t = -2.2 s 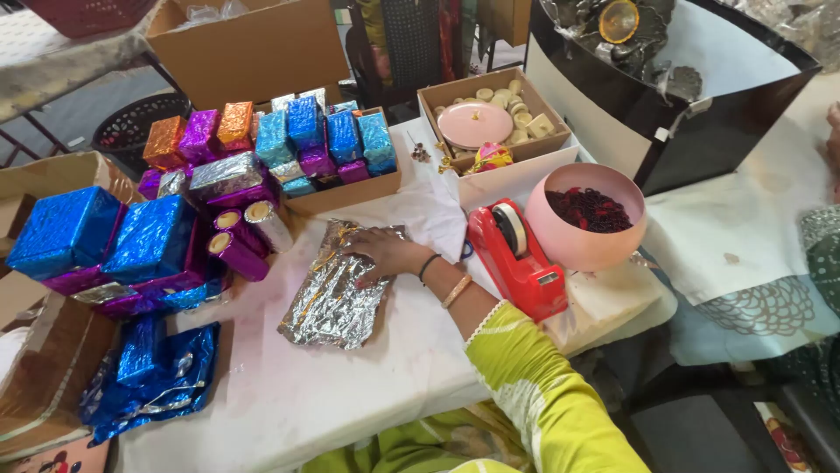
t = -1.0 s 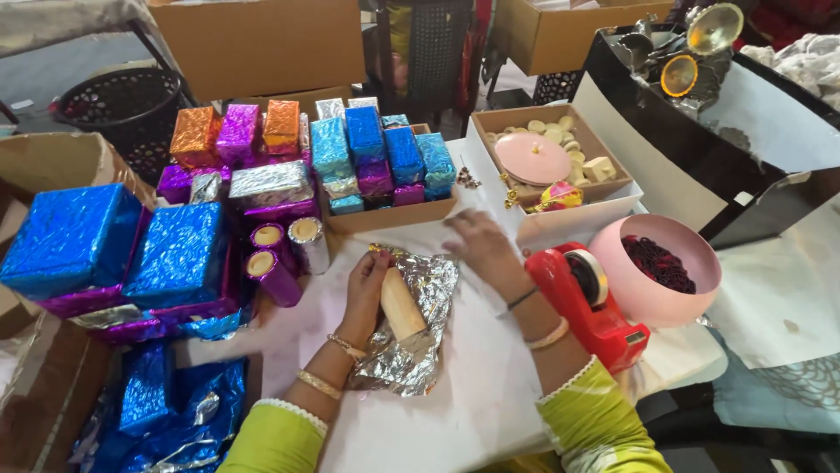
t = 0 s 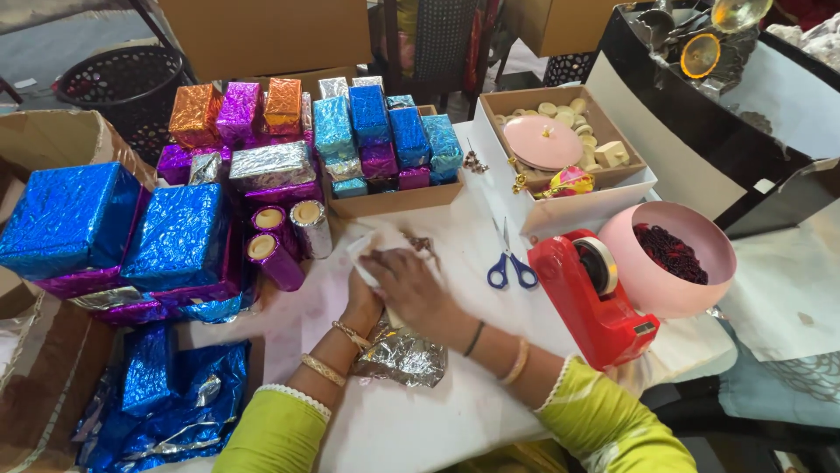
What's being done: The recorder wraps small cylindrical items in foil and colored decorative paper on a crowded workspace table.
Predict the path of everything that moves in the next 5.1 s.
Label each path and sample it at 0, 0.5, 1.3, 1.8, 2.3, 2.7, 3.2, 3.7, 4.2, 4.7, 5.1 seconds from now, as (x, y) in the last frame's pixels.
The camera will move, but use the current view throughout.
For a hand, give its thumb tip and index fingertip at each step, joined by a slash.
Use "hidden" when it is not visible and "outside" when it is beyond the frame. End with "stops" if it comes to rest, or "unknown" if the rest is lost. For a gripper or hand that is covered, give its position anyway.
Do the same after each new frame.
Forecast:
silver and copper foil sheet: (404, 335) (404, 335) (404, 335) (404, 335) (404, 335) (404, 335) (419, 314) (421, 328) (429, 307) stops
pale wooden cylinder: (388, 292) (413, 300) (404, 279) (401, 270) (414, 264) (402, 260) (402, 257) (414, 265) (421, 274) (428, 291) (427, 298)
white wiping cloth: (367, 255) (416, 251) (401, 234) (413, 227) (430, 227) (441, 228) (508, 245) stops
left hand: (366, 246)/(386, 243) (400, 254)/(415, 243) (396, 247)/(402, 226) (398, 257)/(383, 225) (430, 276)/(395, 239) (420, 266)/(383, 233) (404, 241)/(378, 237) (412, 243)/(389, 243) (412, 247)/(395, 232) (409, 254)/(407, 250) (410, 264)/(404, 246)
right hand: (391, 279)/(377, 259) (407, 254)/(409, 241) (420, 264)/(404, 245) (411, 256)/(398, 223) (414, 262)/(394, 260) (435, 224)/(443, 240) (425, 247)/(426, 229) (448, 267)/(436, 241) (442, 242)/(441, 222) stops

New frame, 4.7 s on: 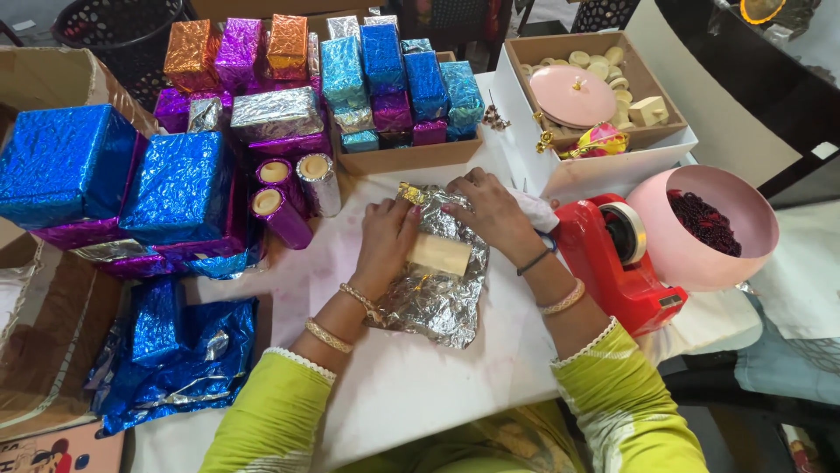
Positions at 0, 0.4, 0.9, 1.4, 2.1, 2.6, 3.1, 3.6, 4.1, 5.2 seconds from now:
silver and copper foil sheet: (433, 273) (430, 270) (426, 276) (430, 279) (437, 261) (434, 264) (434, 261) (440, 265) (441, 261) (444, 244)
pale wooden cylinder: (436, 254) (434, 260) (430, 257) (431, 248) (422, 232) (423, 239) (423, 238) (424, 248) hidden hidden
left hand: (417, 214)/(415, 210) (418, 224)/(412, 206) (401, 221)/(387, 177) (412, 254)/(413, 230) (396, 219)/(391, 208) (391, 204)/(388, 194) (394, 206)/(390, 194) (408, 248)/(410, 236) (423, 254)/(412, 223) (406, 240)/(412, 213)
right hand: (445, 209)/(450, 189) (450, 206)/(446, 184) (449, 259)/(427, 204) (452, 257)/(430, 214) (446, 232)/(440, 200) (435, 258)/(418, 217) (435, 257)/(423, 216) (446, 245)/(422, 191) (452, 249)/(447, 233) (458, 218)/(458, 203)

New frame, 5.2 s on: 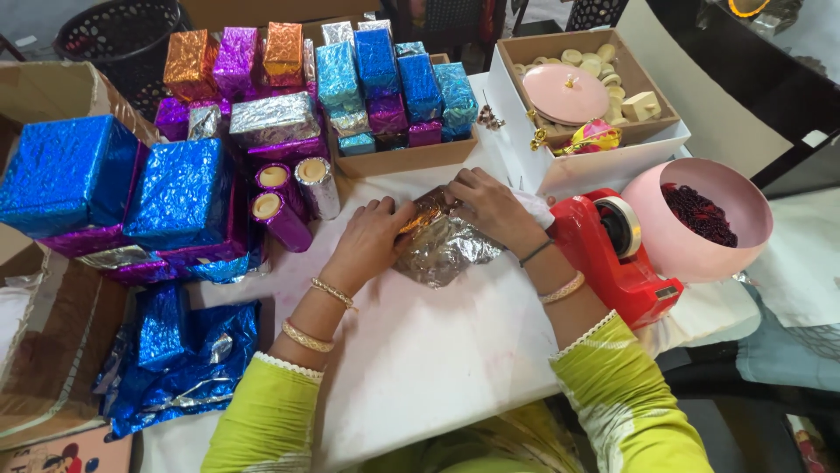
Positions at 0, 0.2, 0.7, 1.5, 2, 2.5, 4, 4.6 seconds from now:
silver and copper foil sheet: (440, 240) (442, 229) (437, 233) (426, 228) (423, 234) stops
left hand: (404, 239)/(409, 212) (404, 239)/(410, 212) (400, 237)/(416, 213) (392, 232)/(399, 193) (375, 229)/(381, 199) (369, 223)/(381, 200) (394, 233)/(404, 192) (401, 231)/(401, 194)
right hand: (454, 215)/(454, 201) (453, 210)/(455, 198) (466, 180)/(464, 173) (441, 224)/(422, 188) stops

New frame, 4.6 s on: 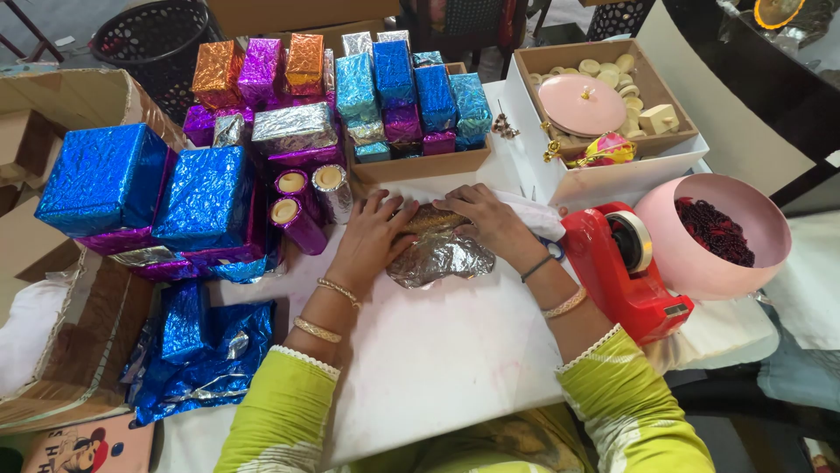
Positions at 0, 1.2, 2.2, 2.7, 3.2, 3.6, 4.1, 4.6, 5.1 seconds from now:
silver and copper foil sheet: (438, 247) (428, 230) (436, 247) stops
left hand: (413, 239)/(414, 203) (407, 239)/(414, 204) (411, 244)/(416, 209) (403, 245)/(418, 213) (400, 246)/(419, 216) stops
right hand: (457, 236)/(435, 202) (457, 264)/(455, 255) (458, 235)/(446, 204) (463, 239)/(447, 210) (463, 240)/(446, 212) (475, 224)/(453, 209) (472, 243)/(474, 218) (469, 232)/(474, 222) (474, 228)/(474, 219)

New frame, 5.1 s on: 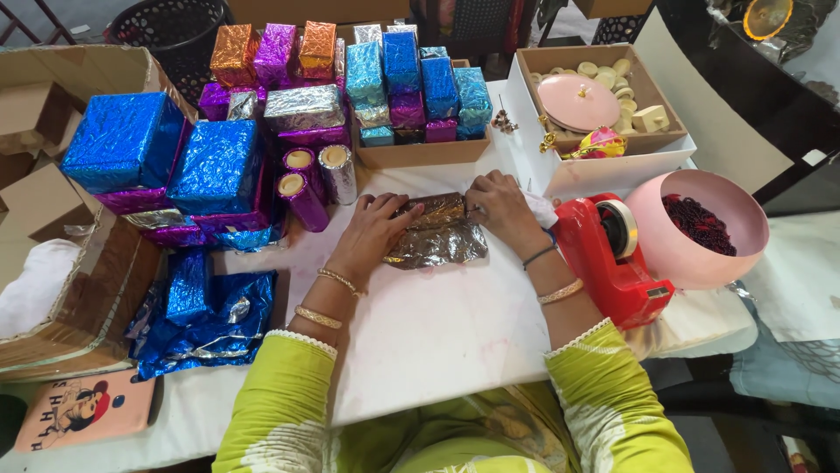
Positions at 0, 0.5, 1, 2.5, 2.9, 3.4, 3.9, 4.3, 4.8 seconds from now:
right hand: (472, 217)/(473, 208) (475, 215)/(474, 207) (475, 214)/(465, 195) (473, 216)/(461, 191) stops

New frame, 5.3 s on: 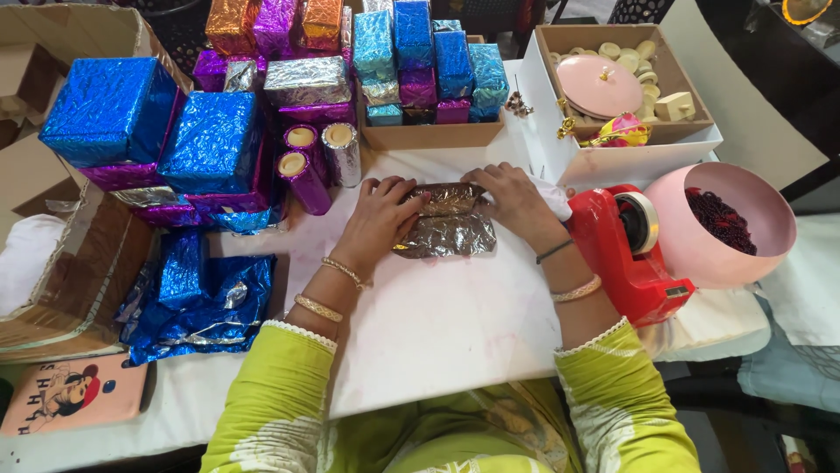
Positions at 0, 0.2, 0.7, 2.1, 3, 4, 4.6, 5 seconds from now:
silver and copper foil sheet: (446, 219) (448, 219) (445, 222) (444, 203) (435, 200) (444, 216) stops
left hand: (415, 218)/(425, 198) (415, 217)/(426, 197) (414, 217)/(427, 198) (430, 194)/(424, 193) (400, 190)/(393, 188) (423, 218)/(421, 213) (422, 212)/(429, 205) (420, 216)/(431, 205)
right hand: (474, 214)/(465, 181) (488, 194)/(480, 179) (456, 216)/(453, 187) (456, 209)/(455, 196) (461, 190)/(458, 182) (468, 212)/(463, 205) (465, 210)/(452, 203) (464, 210)/(447, 203)

